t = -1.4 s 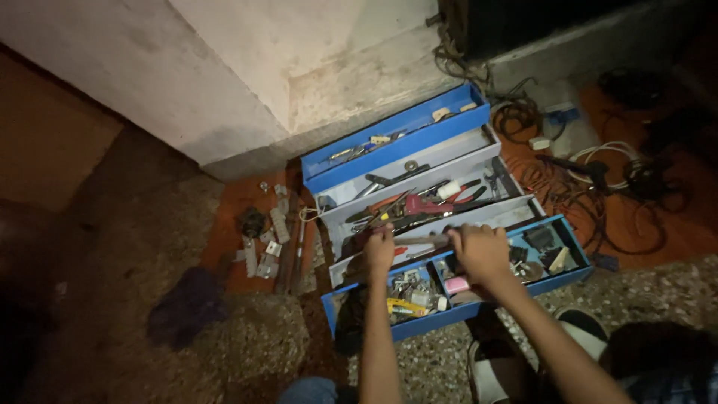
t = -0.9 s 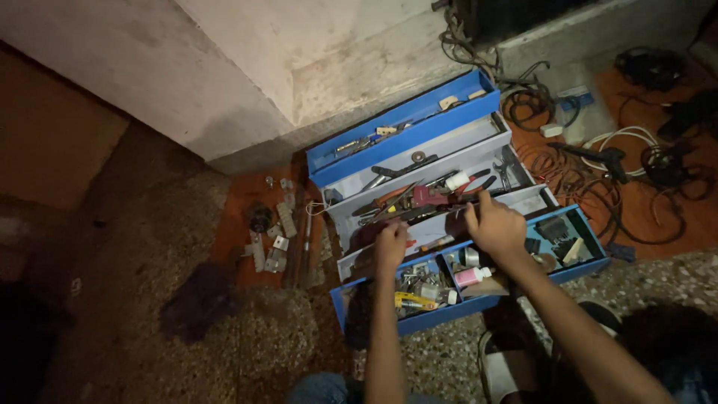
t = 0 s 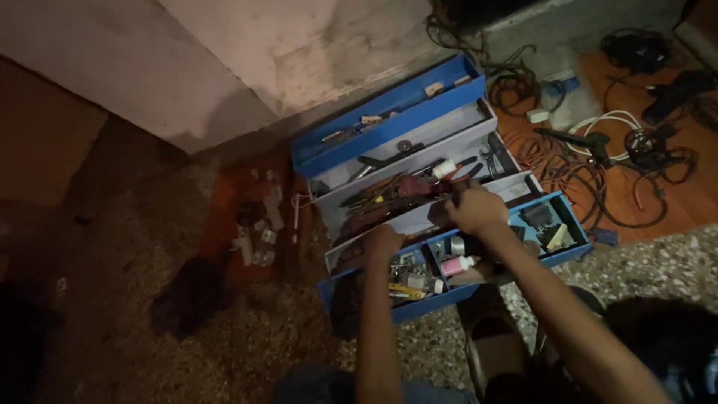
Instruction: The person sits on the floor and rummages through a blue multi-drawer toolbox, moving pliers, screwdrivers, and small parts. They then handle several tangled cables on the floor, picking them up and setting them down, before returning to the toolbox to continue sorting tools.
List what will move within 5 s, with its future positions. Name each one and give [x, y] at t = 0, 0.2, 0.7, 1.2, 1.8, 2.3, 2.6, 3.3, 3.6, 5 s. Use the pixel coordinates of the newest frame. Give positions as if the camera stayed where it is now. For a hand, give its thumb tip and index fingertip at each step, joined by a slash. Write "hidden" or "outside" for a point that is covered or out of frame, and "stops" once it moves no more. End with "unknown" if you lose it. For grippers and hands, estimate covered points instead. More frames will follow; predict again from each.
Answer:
red utility knife: hidden hidden hidden hidden [412, 211] [418, 207] [426, 215] [423, 215] [429, 204] [423, 207]
left hand: [403, 235]/[392, 236] [405, 236]/[393, 236] [399, 232]/[400, 232] [383, 243]/[384, 243] [406, 222]/[402, 208] [412, 219]/[408, 206] [417, 227]/[417, 208] [420, 225]/[412, 211] [416, 222]/[408, 212] [410, 218]/[404, 212]
right hand: [446, 202]/[456, 185] [449, 198]/[460, 180] [450, 199]/[460, 192] [449, 199]/[460, 201] [438, 208]/[453, 185] [435, 215]/[439, 200] [440, 210]/[440, 206] [441, 209]/[442, 214] [444, 197]/[450, 204] [445, 197]/[448, 195]

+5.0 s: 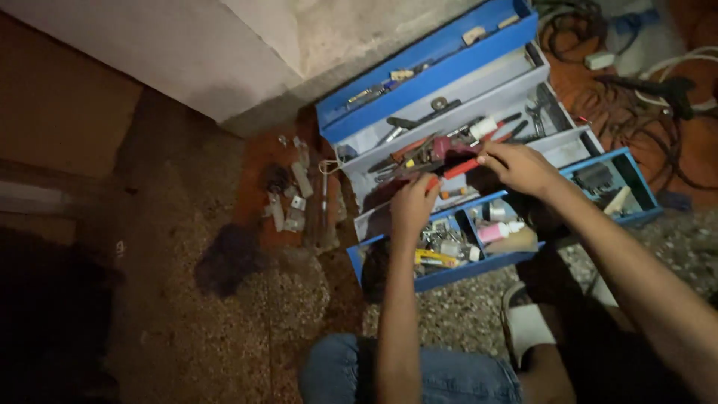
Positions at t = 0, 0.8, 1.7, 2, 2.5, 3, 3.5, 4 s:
red utility knife: [455, 172] [451, 180] [458, 188] [454, 199] hidden hidden hidden hidden
left hand: [441, 183]/[435, 178] [448, 192]/[440, 176] [453, 193]/[447, 187] [441, 191]/[440, 192] [440, 189]/[427, 170] [441, 180]/[426, 172] [472, 159]/[463, 153] [470, 150]/[457, 157]
right hand: [482, 160]/[485, 157] [476, 171]/[480, 167] [472, 178]/[476, 176] [476, 164]/[484, 163] [477, 163]/[485, 137] [466, 180]/[482, 157] [469, 190]/[483, 155] [461, 188]/[479, 154]

